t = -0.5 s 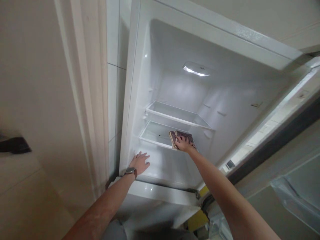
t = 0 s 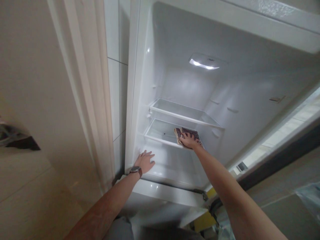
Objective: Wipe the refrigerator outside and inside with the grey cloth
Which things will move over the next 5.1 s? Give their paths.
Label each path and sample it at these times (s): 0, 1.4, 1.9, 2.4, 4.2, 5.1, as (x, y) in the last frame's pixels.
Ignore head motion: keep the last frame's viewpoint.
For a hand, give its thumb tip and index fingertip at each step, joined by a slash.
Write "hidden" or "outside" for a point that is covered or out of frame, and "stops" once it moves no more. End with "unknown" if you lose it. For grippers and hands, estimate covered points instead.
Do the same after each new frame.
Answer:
grey-brown patterned cloth: (189, 137) (185, 130) (185, 132) (182, 137) hidden (178, 129)
right hand: (180, 137)/(181, 133) (176, 129)/(179, 127) (176, 131)/(178, 128) (173, 137)/(175, 132) unknown

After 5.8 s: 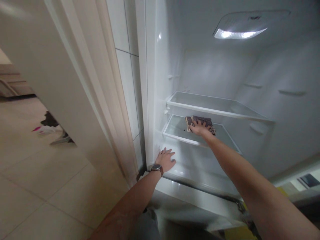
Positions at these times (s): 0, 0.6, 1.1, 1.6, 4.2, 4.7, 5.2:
grey-brown patterned cloth: (200, 125) (196, 128) (190, 130) (181, 132) hidden (193, 126) (218, 132)
right hand: (189, 125)/(192, 122) (185, 129)/(188, 124) (177, 133)/(181, 126) (167, 133)/(172, 128) unknown

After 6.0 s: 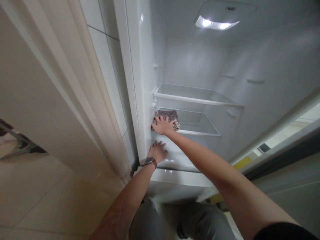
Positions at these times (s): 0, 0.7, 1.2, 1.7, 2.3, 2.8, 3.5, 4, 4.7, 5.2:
grey-brown patterned cloth: (166, 120) (205, 124) (194, 124) (176, 124) (176, 124) (176, 124) (177, 122) (187, 124) (203, 128) (170, 120)
left hand: (165, 151)/(165, 144) (165, 150)/(165, 144) (165, 150)/(165, 144) (165, 150)/(165, 144) (165, 150)/(165, 144) (180, 144)/(182, 145) (190, 124)/(184, 118) unknown
right hand: (152, 123)/(154, 118) (197, 124)/(197, 120) (180, 125)/(184, 121) (174, 152)/(170, 145) (186, 151)/(187, 146) stops

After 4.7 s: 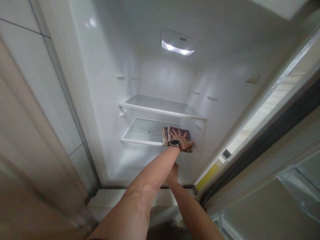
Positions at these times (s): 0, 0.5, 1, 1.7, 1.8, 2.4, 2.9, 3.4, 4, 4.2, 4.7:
grey-brown patterned cloth: (177, 139) (145, 131) (140, 129) (172, 133) (176, 133) (166, 130) (158, 127) (150, 125) (173, 128) (164, 126) (141, 123)
left hand: (193, 142)/(186, 132) (158, 132)/(154, 124) (153, 130)/(149, 123) (183, 134)/(181, 128) (187, 134)/(183, 128) (173, 131)/(174, 128) unknown

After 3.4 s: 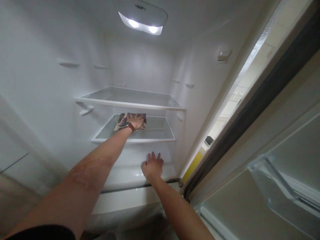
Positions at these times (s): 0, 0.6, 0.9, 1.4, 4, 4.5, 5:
grey-brown patterned cloth: (131, 121) (158, 123) (148, 122) (122, 120) (117, 130) hidden hidden
left hand: (144, 120)/(143, 116) (166, 123)/(167, 119) (156, 122)/(157, 120) (134, 119)/(128, 113) (128, 130)/(129, 123) unknown

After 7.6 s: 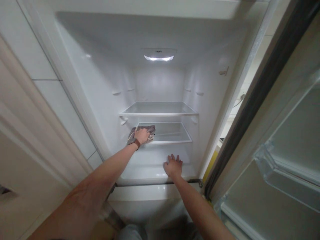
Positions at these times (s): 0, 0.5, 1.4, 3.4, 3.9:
grey-brown patterned cloth: (142, 134) (142, 134) (187, 124) hidden (160, 130)
left hand: (149, 133)/(147, 133) (151, 131)/(150, 133) (184, 120)/(186, 118) unknown

